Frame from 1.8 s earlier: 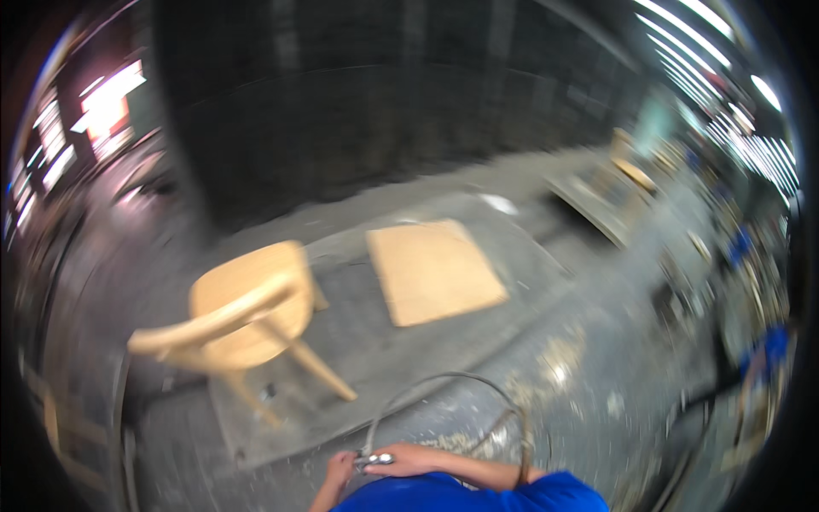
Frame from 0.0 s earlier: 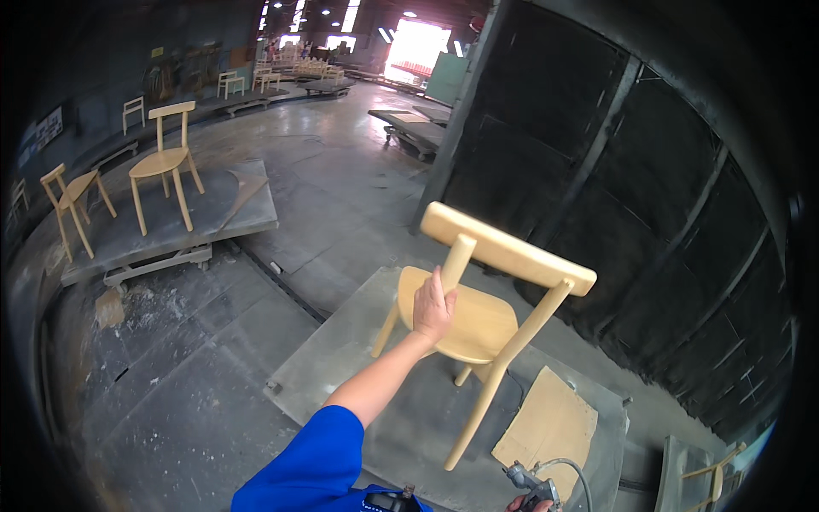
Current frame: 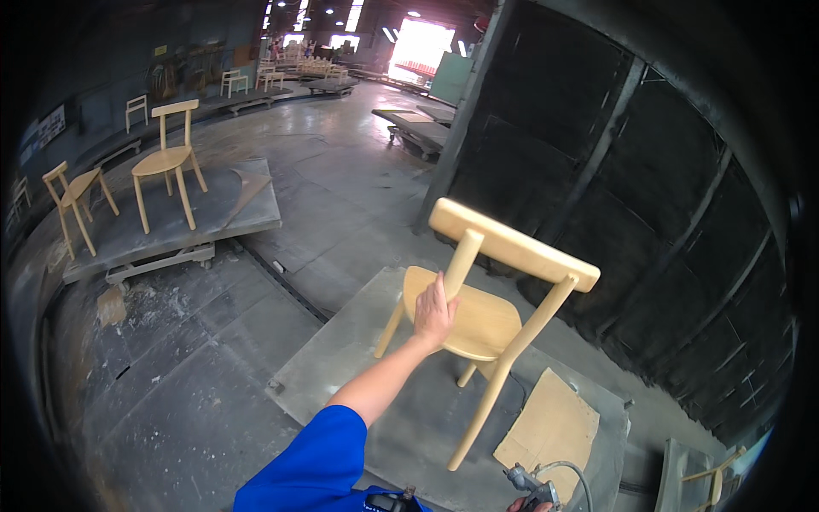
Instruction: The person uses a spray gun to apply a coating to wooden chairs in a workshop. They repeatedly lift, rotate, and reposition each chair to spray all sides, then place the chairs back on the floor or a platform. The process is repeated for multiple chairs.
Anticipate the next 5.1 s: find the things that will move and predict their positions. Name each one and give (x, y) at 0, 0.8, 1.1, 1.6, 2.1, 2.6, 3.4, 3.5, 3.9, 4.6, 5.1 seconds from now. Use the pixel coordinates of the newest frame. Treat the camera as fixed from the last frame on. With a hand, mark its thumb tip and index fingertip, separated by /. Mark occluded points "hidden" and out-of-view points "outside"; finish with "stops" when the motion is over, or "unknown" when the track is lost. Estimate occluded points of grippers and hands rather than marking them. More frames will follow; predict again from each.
light wooden chair: (471, 320) (477, 285) (484, 280) (484, 290) (483, 292) (484, 294) (484, 292) (485, 292) (486, 292) (480, 277) (480, 273)
metal spray gun with hose: (535, 488) (462, 457) (464, 448) (462, 420) (450, 414) (444, 397) (464, 425) (458, 441) (460, 432) (453, 382) (523, 385)
left hand: (455, 299)/(438, 274) (395, 380)/(385, 372) (401, 344)/(393, 336) (418, 309)/(413, 303) (419, 310)/(414, 303) (417, 317)/(411, 311) (416, 314)/(410, 308) (415, 313)/(409, 307) (416, 311)/(410, 305) (412, 333)/(403, 321) (404, 359)/(397, 346)
right hand: (550, 496)/(524, 506) (470, 459)/(466, 452) (468, 450)/(468, 443) (461, 422)/(458, 418) (457, 417)/(440, 413) (445, 399)/(432, 400) (459, 429)/(454, 427) (456, 442)/(449, 441) (467, 444)/(445, 433) (444, 389)/(452, 378) (522, 394)/(514, 388)

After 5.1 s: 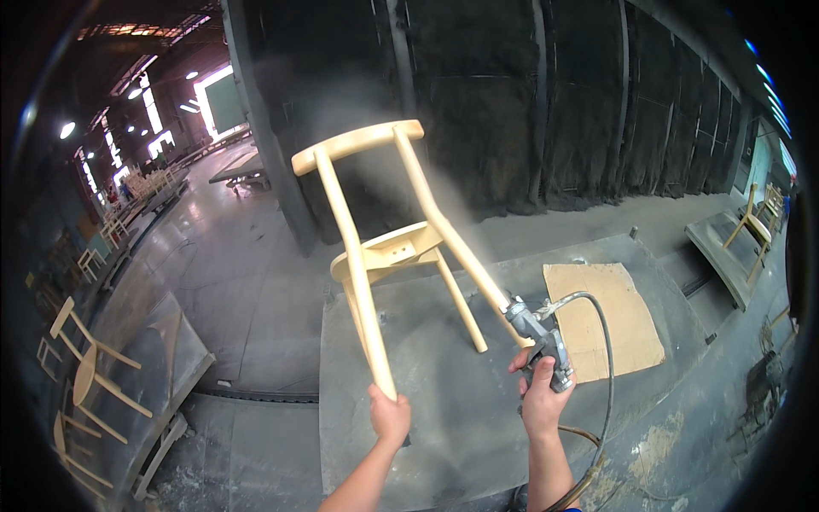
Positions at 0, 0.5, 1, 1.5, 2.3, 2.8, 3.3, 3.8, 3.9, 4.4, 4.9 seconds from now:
light wooden chair: (390, 252) (447, 241) (455, 243) (455, 242) (424, 261) (439, 293) (475, 318) (516, 314) stops
metal spray gun with hose: (541, 339) (622, 294) (610, 325) (619, 365) hidden hidden hidden hidden hidden (739, 437) (761, 390)
left hand: (398, 397)/(380, 391) (382, 410)/(371, 408) (374, 414)/(364, 411) (380, 413)/(369, 409) (432, 436)/(413, 429) (462, 430)/(432, 421) (470, 416)/(449, 406) (446, 503)/(440, 498) outside outside outside
right hand: (551, 354)/(533, 347) (637, 295)/(616, 306) (617, 323)/(605, 335) (625, 361)/(615, 380) unknown

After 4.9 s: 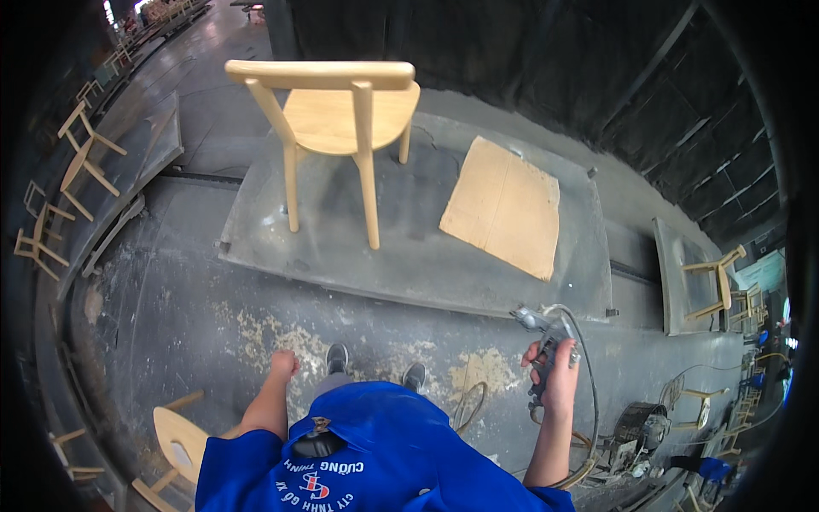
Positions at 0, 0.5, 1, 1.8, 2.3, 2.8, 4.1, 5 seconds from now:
metal spray gun with hose: (548, 335) (587, 348) (565, 349) (443, 363) (340, 333) (204, 367) hidden (393, 460)
left hand: (289, 353)/(293, 353) (317, 365)/(318, 367) (318, 363)/(319, 361) (263, 386)/(267, 384) (234, 387)/(238, 386) (219, 355)/(222, 358) (231, 317)/(235, 317) (226, 293)/(230, 295)
right hand: (568, 335)/(542, 348) (611, 350)/(577, 358) (579, 344)/(558, 354) (437, 367)/(436, 375) (325, 340)/(339, 328) (188, 383)/(222, 361) unknown

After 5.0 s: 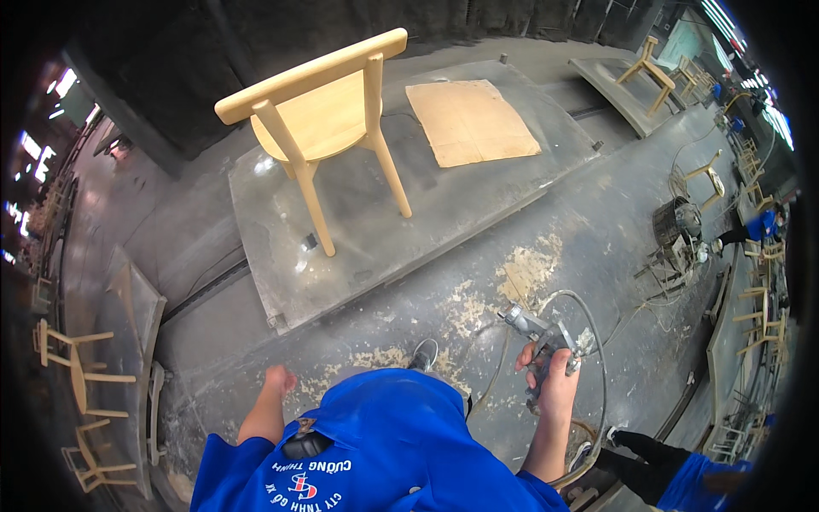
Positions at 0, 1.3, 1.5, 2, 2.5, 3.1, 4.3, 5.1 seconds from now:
light wooden chair: (316, 122) (316, 122) (316, 122) (312, 102) (337, 121) (360, 138) (301, 118) (306, 124)
metal spray gun with hose: (544, 339) outside outside outside (689, 138) (712, 266) (630, 189) (618, 147)
left hand: (283, 368)/(287, 367) (243, 125)/(250, 127) (234, 72)/(234, 64) (341, 88)/(321, 105) (406, 209)/(394, 192) (425, 325)/(417, 285) (410, 12)/outside (291, 152)/(296, 126)
right hand: (570, 351)/(537, 345) outside outside unknown

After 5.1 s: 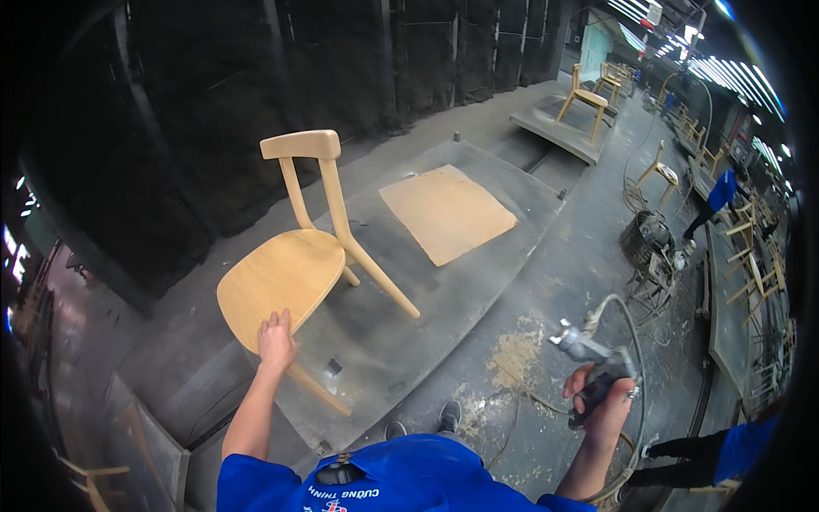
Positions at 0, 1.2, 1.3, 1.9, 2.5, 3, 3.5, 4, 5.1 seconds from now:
light wooden chair: (284, 284) (261, 245) (259, 244) (252, 222) (262, 224) (274, 222) (283, 228) (292, 245) (343, 293)
metal spray gun with hose: (599, 362) (537, 340) (524, 335) (436, 309) (374, 328) (412, 338) (426, 351) (476, 416) outside
left hand: (287, 340)/(284, 312) (300, 352)/(289, 356) (305, 360)/(295, 363) (287, 347)/(282, 349) (297, 354)/(290, 357) (309, 359)/(296, 360) (329, 364)/(312, 365) (329, 352)/(309, 351) outside
right hand: (636, 387)/(583, 371) (557, 346)/(534, 365) (542, 337)/(520, 356) (452, 315)/(437, 323) (384, 324)/(376, 340) (414, 335)/(406, 347) (427, 350)/(423, 360) (481, 404)/(461, 424) outside

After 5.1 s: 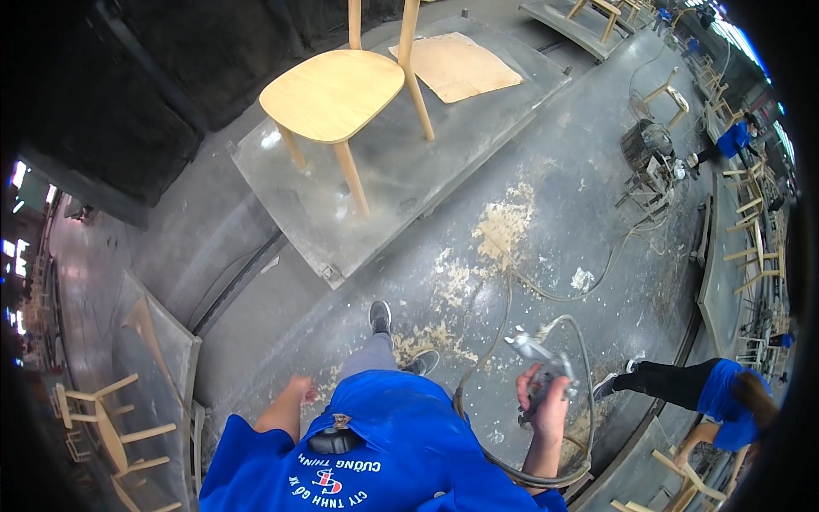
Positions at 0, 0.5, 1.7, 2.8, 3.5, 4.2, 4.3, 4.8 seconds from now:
light wooden chair: (335, 95) (335, 95) (323, 79) (352, 51) (358, 24) (364, 20) stops
metal spray gun with hose: (543, 367) (600, 328) (572, 54) (551, 5) outside hidden hidden outside
left hand: (310, 376)/(311, 379) (324, 313)/(324, 314) (276, 162)/(289, 162) (353, 130)/(368, 132) (389, 111)/(380, 109) unknown
right hand: (566, 375)/(528, 375) (612, 358)/(587, 344) (591, 49)/(571, 72) (576, 3)/(554, 29) outside unknown

